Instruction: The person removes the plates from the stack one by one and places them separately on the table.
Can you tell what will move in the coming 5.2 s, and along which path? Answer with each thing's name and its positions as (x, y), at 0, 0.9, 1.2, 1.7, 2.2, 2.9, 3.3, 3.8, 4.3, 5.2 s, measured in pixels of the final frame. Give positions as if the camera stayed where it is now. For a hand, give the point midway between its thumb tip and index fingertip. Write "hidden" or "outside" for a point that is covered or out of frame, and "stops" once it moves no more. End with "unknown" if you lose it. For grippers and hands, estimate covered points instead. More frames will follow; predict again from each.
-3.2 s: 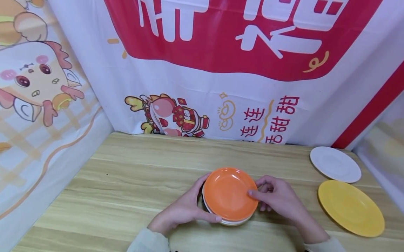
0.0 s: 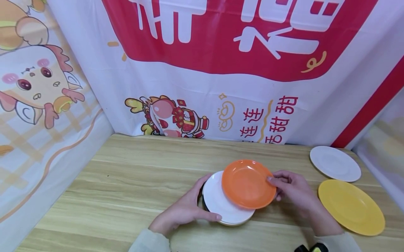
orange plate: (249, 184) (253, 179) (257, 175) (260, 173) (265, 170) (273, 166) (280, 164) (284, 162) (288, 162) (288, 162)
right hand: (264, 177) (268, 175) (272, 172) (276, 171) (280, 171) (289, 171) (294, 172) (298, 171) (302, 172) (300, 173)

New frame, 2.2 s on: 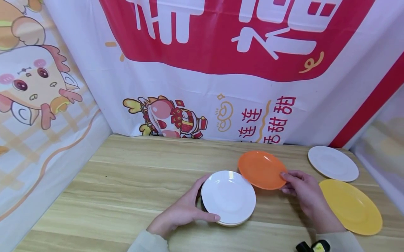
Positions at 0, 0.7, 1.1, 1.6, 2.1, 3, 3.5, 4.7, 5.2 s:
orange plate: (263, 170) (271, 166) (278, 164) (282, 162) (286, 162) (286, 162) (286, 162) (291, 161) (289, 160)
right hand: (278, 171) (287, 171) (292, 172) (296, 171) (301, 172) (299, 173) (298, 174) (303, 172) (301, 170)

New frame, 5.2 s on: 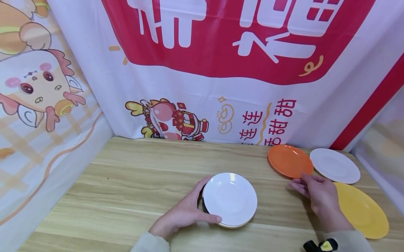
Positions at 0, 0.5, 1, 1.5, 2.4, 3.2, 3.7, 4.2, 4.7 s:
white plate: (230, 200) (230, 200) (230, 199) (230, 199) (234, 198) (238, 198) (239, 198) (239, 198) (244, 195)
right hand: (302, 172) (267, 176) (247, 189) (246, 193) (251, 191) (254, 191) (254, 190) (255, 191) (260, 189)

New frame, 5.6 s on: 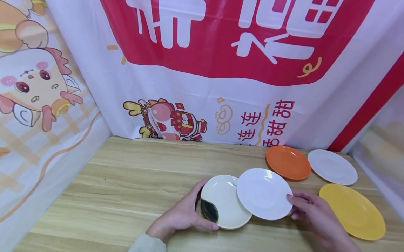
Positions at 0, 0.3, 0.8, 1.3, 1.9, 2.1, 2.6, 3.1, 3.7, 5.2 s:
white plate: (264, 194) (275, 193) (285, 196) (292, 203) stops
cream plate with dark floral pattern: (227, 202) (227, 202) (227, 202) (227, 202) (227, 202) (227, 202) (227, 202) (227, 202) (229, 203) (236, 199)
left hand: (211, 199) (211, 200) (211, 200) (212, 200) (212, 200) (212, 200) (211, 200) (211, 200) (213, 201) (220, 199)
right hand: (282, 193) (291, 195) (304, 202) (311, 209) (320, 213) (318, 213) (316, 215) (317, 215) (313, 208) (257, 198)

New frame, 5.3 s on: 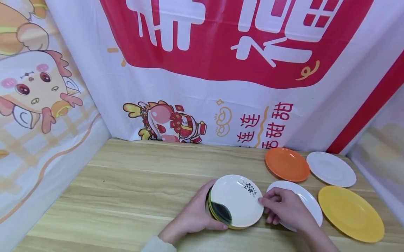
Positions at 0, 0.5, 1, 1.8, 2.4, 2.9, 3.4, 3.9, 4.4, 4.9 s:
cream plate with dark floral pattern: (237, 201) (243, 200) (246, 196) (247, 196) (253, 188) (250, 168) (247, 159) (246, 161) stops
green plate: (234, 203) (237, 202) (238, 202) (238, 201) (239, 201) (239, 201) (241, 201) stops
right hand: (257, 199) (262, 195) (265, 192) (266, 191) (272, 184) (270, 171) (264, 164) (262, 166) stops

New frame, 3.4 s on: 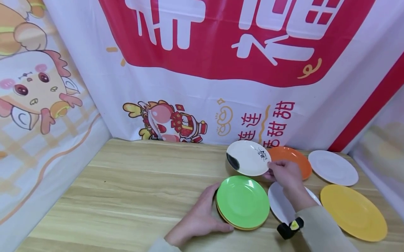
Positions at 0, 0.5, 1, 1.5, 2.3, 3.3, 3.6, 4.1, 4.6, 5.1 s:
right hand: (266, 164) (264, 166) (263, 168) (262, 168) (263, 169) (254, 198) (253, 200) (252, 203) stops

